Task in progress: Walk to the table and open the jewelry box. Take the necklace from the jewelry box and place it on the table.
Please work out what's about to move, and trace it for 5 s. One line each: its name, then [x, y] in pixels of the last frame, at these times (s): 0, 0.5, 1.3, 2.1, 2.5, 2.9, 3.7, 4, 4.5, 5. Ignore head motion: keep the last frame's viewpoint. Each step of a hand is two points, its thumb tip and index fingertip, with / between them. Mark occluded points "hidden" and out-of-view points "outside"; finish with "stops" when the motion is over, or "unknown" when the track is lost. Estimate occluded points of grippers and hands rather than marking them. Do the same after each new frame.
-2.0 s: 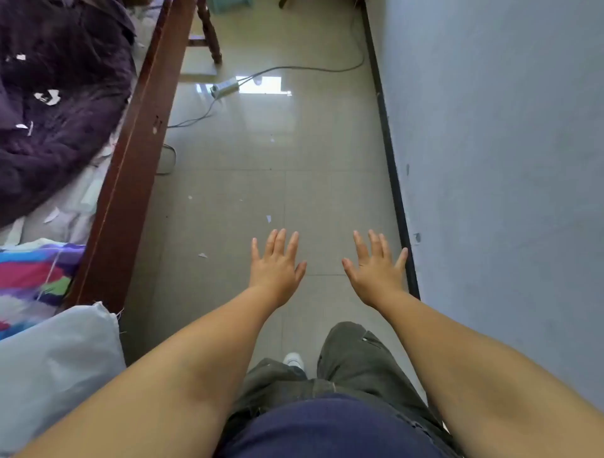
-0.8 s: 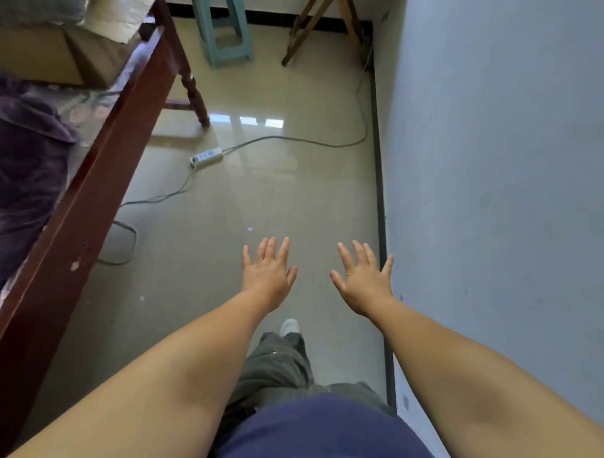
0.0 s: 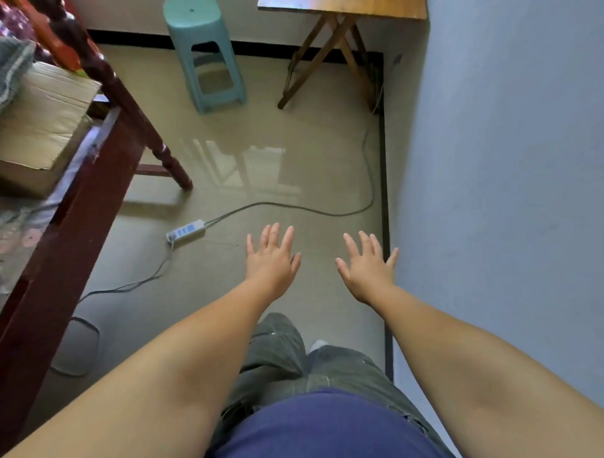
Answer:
left hand: [297, 249]/[287, 223] [277, 109]/[271, 93] [326, 11]/[321, 2] outside outside outside outside outside outside outside
right hand: [340, 257]/[348, 232] [319, 118]/[326, 107] [350, 16]/[355, 11] outside outside outside outside outside outside outside

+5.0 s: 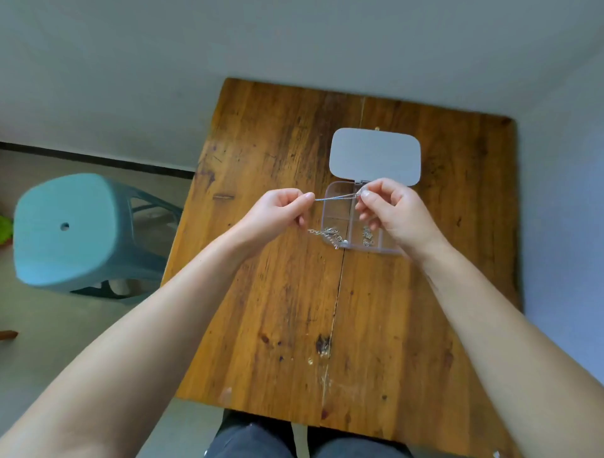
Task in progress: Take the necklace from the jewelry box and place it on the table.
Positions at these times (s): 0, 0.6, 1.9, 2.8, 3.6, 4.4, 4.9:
silver necklace with round pendant: [330, 198] [255, 312] [263, 269] stops
gold necklace with red pendant: [367, 210] [367, 210] [364, 214] [299, 305] [297, 322] stops
thin necklace with star pendant: [399, 212] [399, 212] [399, 212] [399, 212] [397, 216] [386, 221] [354, 301]
left hand: [313, 196]/[306, 219] [277, 278]/[270, 271] [335, 239]/[329, 236] [316, 258]/[292, 265] [340, 243]/[339, 236] [394, 244]/[399, 240] [338, 271]/[324, 283]
right hand: [362, 193]/[356, 198] [241, 353]/[234, 353] [353, 215]/[355, 211] [299, 340]/[296, 340] [409, 212]/[399, 203] [389, 220]/[387, 218] [370, 326]/[372, 321]

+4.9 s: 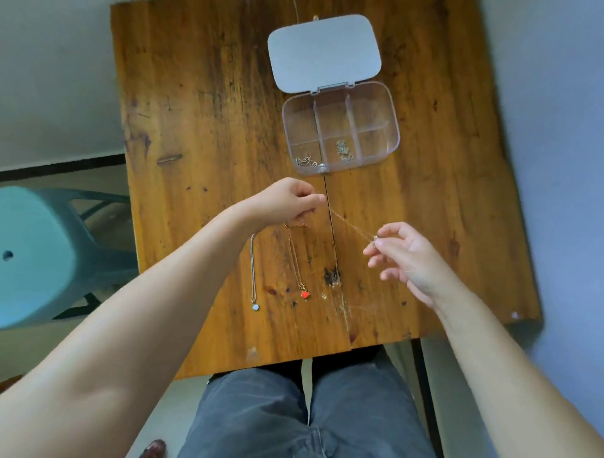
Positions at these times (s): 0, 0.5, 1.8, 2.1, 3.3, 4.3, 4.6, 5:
thin necklace with star pendant: [350, 224] [337, 254] stops
silver necklace with pale round pendant: [308, 162] [308, 162] [309, 165] [309, 165] [373, 239] stops
silver necklace with small charm: [343, 149] [343, 149] [343, 149] [343, 149] [343, 149] [345, 147] [390, 129] [443, 200]
left hand: [325, 197]/[313, 215] [327, 210]/[326, 205] [299, 170]/[297, 168] [305, 168]/[299, 168] [341, 180]/[340, 161] [313, 160]/[313, 160] [385, 139]/[388, 156] [418, 174]/[416, 200]
right hand: [374, 241]/[374, 237] [353, 280]/[361, 269] [322, 165]/[320, 166] [316, 167]/[315, 168] [393, 187]/[386, 182] [346, 144]/[346, 148] [394, 126]/[384, 119] [447, 218]/[443, 212]

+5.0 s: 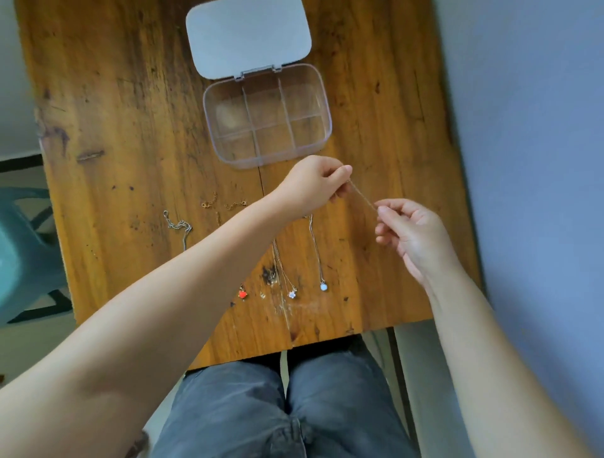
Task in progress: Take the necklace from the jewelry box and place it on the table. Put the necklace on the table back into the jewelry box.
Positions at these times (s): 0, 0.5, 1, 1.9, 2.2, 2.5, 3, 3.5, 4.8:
silver necklace with round pendant: [184, 230] [184, 230] [184, 230] [190, 245] [217, 145] [242, 96] [226, 111] stops
gold necklace with red pendant: [218, 217] [218, 217] [218, 217] [218, 217] [218, 217] [218, 217] [218, 217] [223, 252] [267, 105]
silver necklace with pale round pendant: [316, 249] [316, 249] [316, 249] [316, 249] [316, 249] [316, 249] [316, 249] [316, 249] [315, 236]
silver necklace with small charm: [362, 195] [353, 223] [345, 252] stops
left hand: [346, 165]/[345, 194] [329, 156]/[332, 177] [275, 189]/[279, 198] [153, 278]/[151, 284] [169, 177]/[167, 185] [205, 99]/[212, 103] [250, 277]/[232, 285] [201, 272]/[202, 277] [301, 213]/[304, 203]
right hand: [379, 211]/[375, 206] [374, 264]/[371, 263] [393, 251]/[389, 241] [182, 279]/[187, 281] [217, 123]/[206, 137] [228, 82]/[218, 82] [237, 216]/[225, 225] [224, 278]/[232, 278] [333, 223]/[325, 213]

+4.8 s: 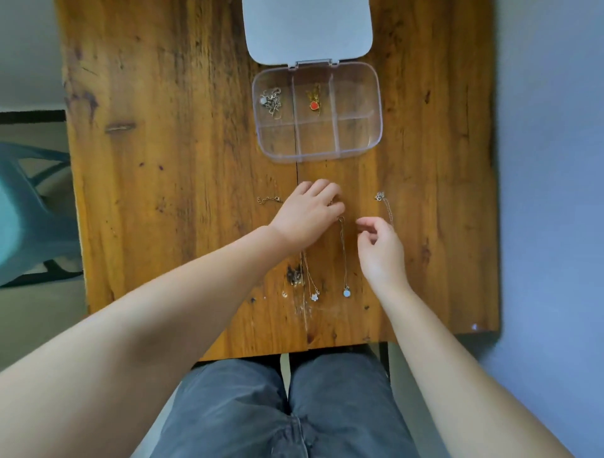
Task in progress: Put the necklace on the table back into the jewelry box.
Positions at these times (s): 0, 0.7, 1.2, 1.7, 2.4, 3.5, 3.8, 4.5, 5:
thin necklace with star pendant: [307, 263] [307, 263] [307, 263] [307, 263] [307, 263] [307, 252] [377, 211] [462, 190] [461, 213]
silver necklace with pale round pendant: [343, 241] [298, 137] [280, 145] stops
silver necklace with small charm: [387, 206] [387, 206] [387, 206] [387, 201] [322, 128] [322, 142] stops
left hand: [332, 216]/[336, 206] [270, 118]/[272, 121] [371, 193]/[377, 177] [388, 180]/[386, 184] [312, 121]/[316, 123] [299, 180]/[300, 183] [405, 149]/[408, 155] [456, 117]/[455, 123] [459, 134]/[455, 136]
right hand: [365, 231]/[356, 219] [312, 127]/[298, 123] [422, 219]/[410, 211] [376, 210]/[378, 204] [335, 117]/[324, 119] [341, 289]/[335, 285] [325, 265]/[358, 235] [451, 238]/[446, 236] [459, 264]/[459, 263]

